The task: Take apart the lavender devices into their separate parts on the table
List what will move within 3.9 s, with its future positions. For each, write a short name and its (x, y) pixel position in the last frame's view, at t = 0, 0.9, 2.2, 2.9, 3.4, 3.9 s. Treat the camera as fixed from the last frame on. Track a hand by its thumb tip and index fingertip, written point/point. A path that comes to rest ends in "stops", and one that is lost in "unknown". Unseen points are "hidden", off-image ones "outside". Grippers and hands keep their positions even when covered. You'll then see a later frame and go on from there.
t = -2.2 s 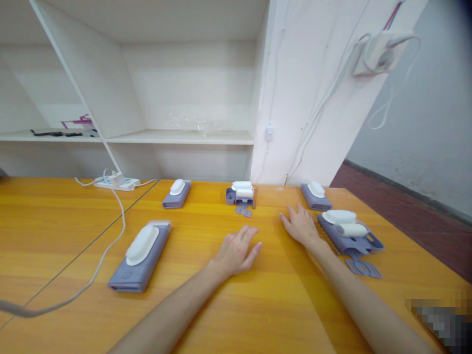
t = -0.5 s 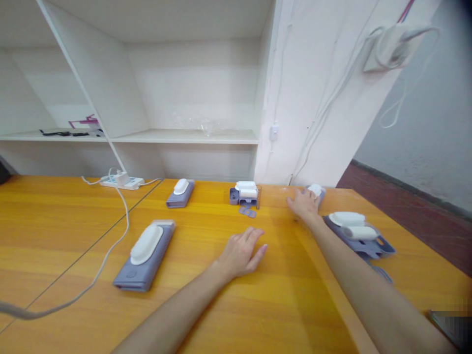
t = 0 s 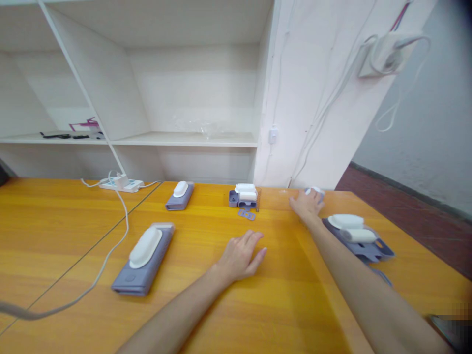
lavender device body: (316, 201) (288, 202) (262, 235) (269, 245) stops
white oval brush: (314, 192) (290, 195) (263, 223) (268, 234) stops
clear plastic roller cover: hidden hidden (273, 215) (284, 228) stops
left hand: (263, 251)/(263, 238) (264, 252)/(264, 238) (260, 248)/(258, 224) (252, 250)/(264, 232) (252, 251)/(264, 232) (263, 255)/(265, 232)
right hand: (292, 196)/(300, 193) (273, 211)/(279, 204) (273, 236)/(267, 223) (275, 205)/(272, 200) (270, 202)/(268, 205) (259, 199)/(255, 195)

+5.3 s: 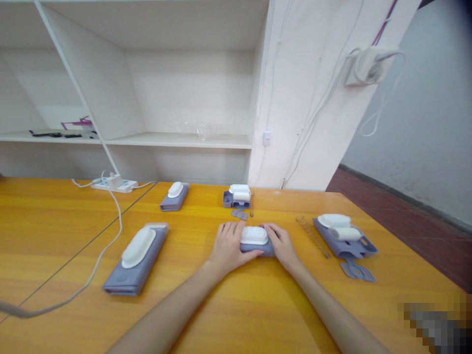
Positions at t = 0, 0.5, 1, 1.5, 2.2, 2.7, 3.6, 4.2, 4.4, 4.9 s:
lavender device body: (256, 247) (256, 248) (255, 248) (256, 248) (250, 247) (235, 237) (237, 236) (238, 242) (234, 231) (233, 226)
white oval brush: (254, 235) (254, 237) (253, 237) (253, 238) (247, 236) (232, 229) (234, 228) (236, 235) (231, 226) (229, 222)
white lint roller: hidden hidden hidden hidden (268, 251) (253, 236) (254, 234) (258, 246) (261, 238) (267, 228)
clear plastic roller cover: hidden hidden hidden (275, 250) (269, 250) (268, 244) (262, 240) (263, 251) (265, 242) (263, 237)
left hand: (261, 254)/(248, 225) (260, 249)/(246, 224) (257, 246)/(244, 223) (256, 245)/(244, 223) (250, 244)/(241, 223) (235, 234)/(227, 217) (237, 246)/(228, 216) (236, 253)/(230, 220) (236, 246)/(225, 215) (235, 239)/(221, 212)
right hand: (266, 226)/(260, 228) (267, 228)/(260, 229) (267, 233)/(260, 230) (260, 258)/(263, 231) (257, 262)/(259, 230) (261, 255)/(264, 229) (249, 250)/(252, 220) (251, 256)/(251, 226) (256, 246)/(258, 224) (265, 237)/(266, 220)

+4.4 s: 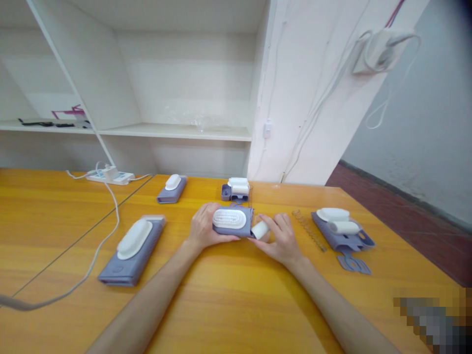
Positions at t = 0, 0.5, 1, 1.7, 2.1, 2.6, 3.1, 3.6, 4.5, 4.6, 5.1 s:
lavender device body: (232, 223) (231, 218) (233, 222) (234, 223) (236, 222) (240, 233) (242, 234) (242, 229) (241, 228) stops
white oval brush: (229, 218) (227, 214) (230, 217) (231, 218) (233, 218) (237, 227) (239, 230) (240, 227) (236, 225) stops
white lint roller: (260, 230) (267, 221) (265, 227) (262, 235) (268, 222) (261, 215) stops
left hand: (234, 238)/(223, 207) (233, 231)/(219, 204) (235, 234)/(221, 206) (236, 236)/(224, 207) (236, 237)/(225, 207) (238, 246)/(232, 213) (247, 243)/(237, 211) (253, 241)/(233, 206) (244, 230)/(230, 207) stops
right hand: (254, 239)/(257, 216) (263, 230)/(265, 212) (265, 237)/(260, 216) (258, 240)/(254, 220) (261, 228)/(267, 211) (251, 247)/(256, 215) (247, 250)/(250, 220) (247, 248)/(250, 219) (247, 247)/(249, 221) (247, 247)/(250, 221) (249, 243)/(251, 218)

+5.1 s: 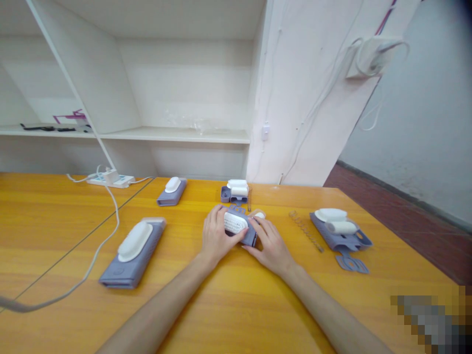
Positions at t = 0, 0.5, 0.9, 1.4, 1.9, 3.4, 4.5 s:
lavender device body: (240, 227) (237, 223) (238, 221) (240, 218) (239, 218) (240, 218) (244, 220)
white oval brush: (235, 223) (236, 227) (236, 226) (237, 224) (235, 225) (232, 229) (220, 218)
left hand: (242, 228)/(229, 211) (245, 233)/(235, 218) (244, 231)/(232, 215) (243, 233)/(230, 211) (242, 233)/(230, 212) (240, 232)/(231, 212) (219, 223)/(222, 217)
right hand: (247, 245)/(249, 219) (248, 243)/(248, 220) (250, 241)/(248, 220) (254, 238)/(248, 222) stops

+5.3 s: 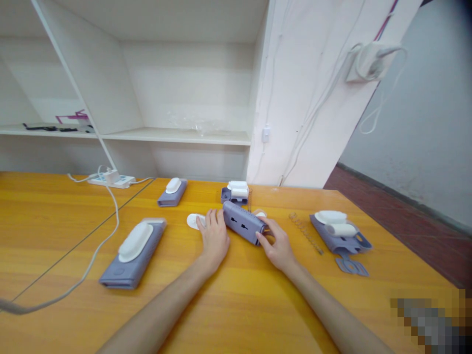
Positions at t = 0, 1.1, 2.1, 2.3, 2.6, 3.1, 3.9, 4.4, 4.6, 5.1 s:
lavender device body: (243, 222) (254, 223) (249, 222) (249, 222) (242, 221) (240, 223) stops
left hand: (220, 229)/(224, 212) (252, 244)/(242, 217) (254, 259)/(239, 211) (252, 252)/(233, 208) (248, 239)/(224, 206) (246, 234)/(220, 205) stops
right hand: (259, 234)/(258, 219) (261, 229)/(275, 212) (248, 243)/(251, 221) (252, 239)/(256, 217) (255, 239)/(255, 217) (255, 239)/(254, 219) (256, 241)/(254, 227) (256, 240)/(253, 228) (255, 240)/(253, 228) (250, 239)/(252, 233)

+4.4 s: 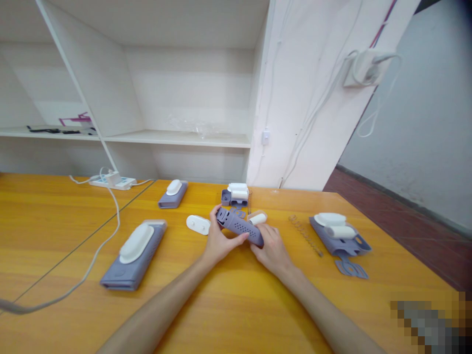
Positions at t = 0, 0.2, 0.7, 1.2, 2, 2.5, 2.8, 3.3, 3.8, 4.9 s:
lavender device body: (240, 226) (240, 226) (238, 225) (238, 226) (232, 224) (217, 216) (212, 215) (231, 220) (233, 219) (240, 223)
lavender end cap with spring plate: (260, 241) (260, 241) (255, 243) (258, 243) (257, 239) (264, 229) (274, 222) stops
left hand: (247, 235)/(223, 206) (246, 233)/(224, 207) (245, 233)/(222, 205) (245, 232)/(222, 207) (239, 227)/(218, 207) (222, 214)/(199, 206) (215, 211)/(194, 205) (242, 233)/(215, 207) (237, 226)/(227, 206) (243, 234)/(239, 216)
right hand: (256, 242)/(253, 230) (255, 242)/(253, 230) (250, 240)/(252, 234) (254, 243)/(252, 235) (256, 243)/(251, 231) (263, 233)/(265, 224) (271, 225)/(277, 219) stops

